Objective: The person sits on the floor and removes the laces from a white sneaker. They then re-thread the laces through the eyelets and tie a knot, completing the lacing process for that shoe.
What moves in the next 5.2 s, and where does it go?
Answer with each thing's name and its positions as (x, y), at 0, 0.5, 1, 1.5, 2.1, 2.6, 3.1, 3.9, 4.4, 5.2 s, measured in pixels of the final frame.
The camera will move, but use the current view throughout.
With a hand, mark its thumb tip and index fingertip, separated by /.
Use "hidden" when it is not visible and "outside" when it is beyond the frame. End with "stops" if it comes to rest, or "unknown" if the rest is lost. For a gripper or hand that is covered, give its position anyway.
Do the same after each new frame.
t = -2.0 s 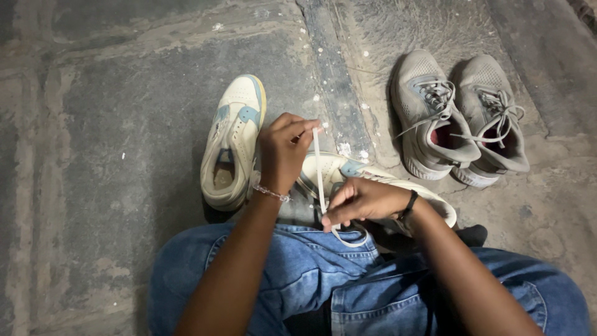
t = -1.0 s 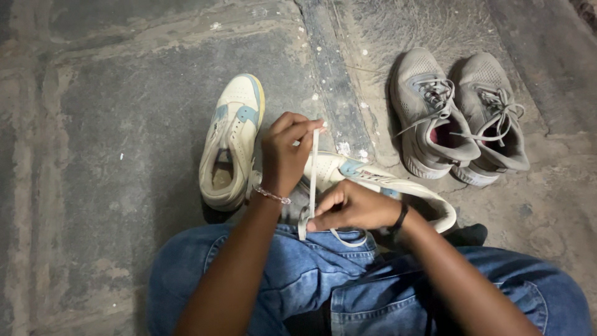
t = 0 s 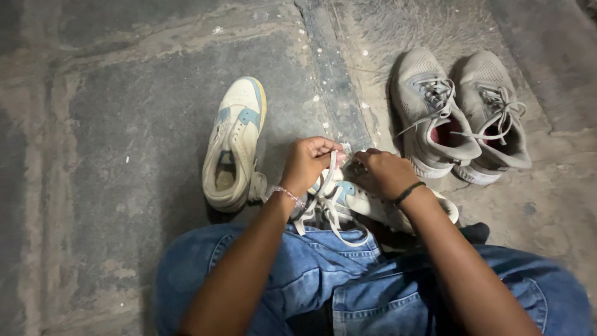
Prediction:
white shoelace: (323, 202) (324, 203) (326, 203) (330, 203) (331, 202) (332, 202) (328, 204) (331, 204) (332, 203) (334, 212)
left hand: (340, 154)/(341, 149) (345, 155)/(349, 152) (346, 157)/(355, 153) (349, 160)/(354, 157) (348, 166)/(356, 162) (348, 169)/(357, 159) (342, 162)/(353, 155) (346, 161)/(352, 157) (345, 164)/(354, 161) (352, 182)/(346, 171)
right hand: (350, 180)/(357, 163) (348, 176)/(360, 163) (373, 177)/(370, 176) (366, 179)/(366, 175) (366, 174)/(373, 171) (360, 171)/(363, 166) (357, 179)/(360, 169) (363, 180)/(361, 161) (359, 181)/(354, 176) (378, 190)/(383, 173)

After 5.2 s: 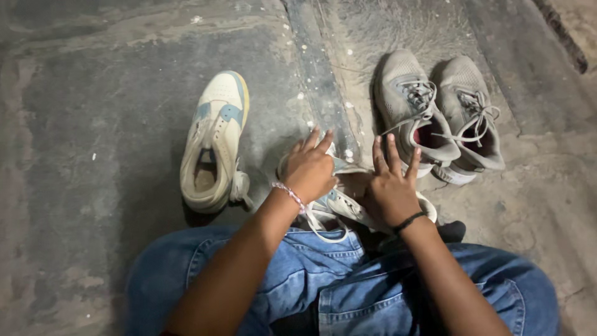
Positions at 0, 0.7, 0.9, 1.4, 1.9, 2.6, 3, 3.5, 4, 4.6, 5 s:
white shoelace: (315, 215) (315, 216) (314, 217) (309, 210) (309, 209) (315, 211) (341, 191) (315, 195) (318, 210) (349, 179) (354, 178)
left hand: (334, 184)/(328, 173) (336, 182)/(329, 181) (332, 183)/(330, 182) (326, 177)/(324, 174) (324, 182)/(324, 178) (319, 160)/(323, 146) (322, 166)/(322, 143) (324, 158)/(318, 157) (322, 210)/(326, 159) (319, 205)/(322, 167) (319, 205)/(320, 170)
right hand: (359, 192)/(364, 175) (349, 189)/(347, 174) (346, 180)/(345, 169) (332, 183)/(334, 177) (329, 183)/(334, 170) (363, 201)/(364, 187) (435, 203)/(424, 189) (394, 146)/(392, 162) (380, 152)/(375, 162) (380, 190)/(381, 172) (378, 193)/(403, 196)

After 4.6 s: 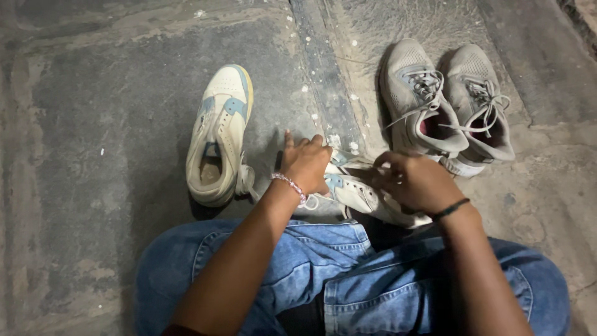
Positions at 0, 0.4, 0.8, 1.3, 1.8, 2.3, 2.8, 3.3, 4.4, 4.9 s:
white shoelace: (353, 168) (358, 167) (394, 157) (342, 161) (315, 150) (291, 147) (338, 158) (357, 164) (387, 166) (349, 165)
left hand: (323, 195)/(326, 157) (324, 195)/(324, 160) (326, 194)/(327, 159) (304, 175)/(318, 146) (295, 119)/(295, 115) (253, 115)/(254, 101) (311, 147)/(315, 150) (325, 179)/(325, 181) (331, 167)/(320, 165) (328, 154)/(326, 145)
right hand: (383, 179)/(385, 160) (381, 181)/(407, 183) (436, 133)/(457, 145) (377, 175)/(384, 163) (363, 179)/(375, 174) (361, 175)/(381, 179) (371, 172)/(377, 168) (393, 167)/(405, 173) (439, 143)/(443, 150) (382, 170)/(394, 166)

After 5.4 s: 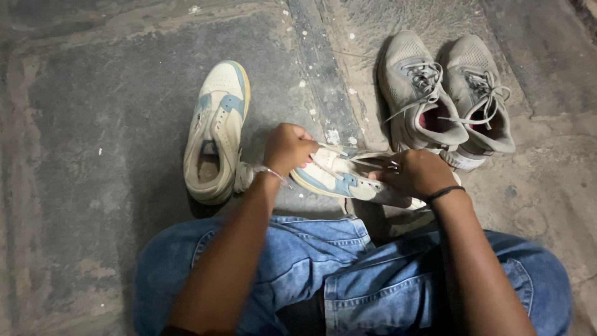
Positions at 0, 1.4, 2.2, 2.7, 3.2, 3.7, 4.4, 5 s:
white shoelace: (350, 157) (355, 156) (373, 155) (363, 158) (359, 158) (370, 186) stops
left hand: (317, 147)/(314, 143) (321, 153)/(330, 150) (324, 180)/(333, 147) (347, 157)/(338, 158) (350, 154)/(342, 158) (348, 153)/(345, 150) (346, 146)/(338, 143) (349, 146)/(341, 149)
right hand: (373, 178)/(389, 170) (382, 160)/(386, 165) (396, 157)/(407, 165) (377, 166)/(381, 162) (369, 165)/(368, 158) (354, 162)/(356, 165) (354, 165)/(355, 164) (357, 159)/(360, 162)

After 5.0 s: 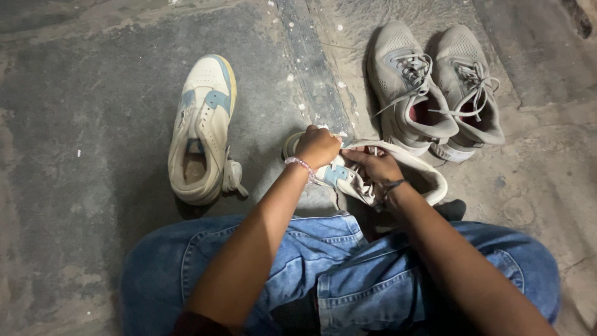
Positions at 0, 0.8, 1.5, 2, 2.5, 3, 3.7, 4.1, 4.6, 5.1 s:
left hand: (338, 140)/(329, 143) (342, 144)/(332, 146) (340, 140)/(331, 144) (345, 151)/(337, 138) (338, 145)/(341, 142) (341, 143)/(338, 142) (342, 140)/(338, 140) (343, 152)/(340, 146) (346, 142)/(341, 137) (343, 154)/(341, 147)

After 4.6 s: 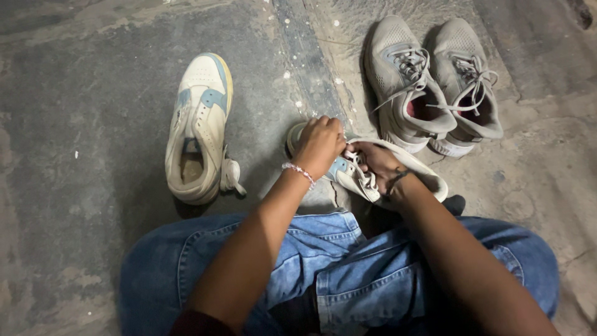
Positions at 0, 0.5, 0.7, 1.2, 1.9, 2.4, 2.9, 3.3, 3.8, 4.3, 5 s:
white and blue sneaker: (365, 167) (363, 170) (363, 169) (363, 170) (361, 167) (362, 168) (349, 165) (347, 172) (351, 168) stops
white shoelace: (361, 172) (355, 176) (356, 175) (355, 175) (357, 169) (353, 170) (332, 153) (323, 160) (383, 150) (339, 159) (348, 221)
left hand: (343, 138)/(339, 133) (341, 150)/(339, 143) (340, 141)/(338, 140) (341, 151)/(338, 143) (327, 165)/(328, 155) (324, 177)/(325, 162) (306, 150)/(305, 144) (306, 153)/(313, 152) (306, 162)/(307, 155) (317, 164)/(328, 146) (327, 167)/(330, 161)
right hand: (352, 145)/(348, 154) (346, 154)/(349, 158) (351, 151)/(353, 156) (349, 155)/(352, 158) (347, 162)/(341, 162) (348, 160)/(344, 165) (360, 147)/(365, 142) (353, 164)/(350, 156) (331, 175)/(325, 164) (336, 158)/(341, 158) (379, 289)/(413, 274)

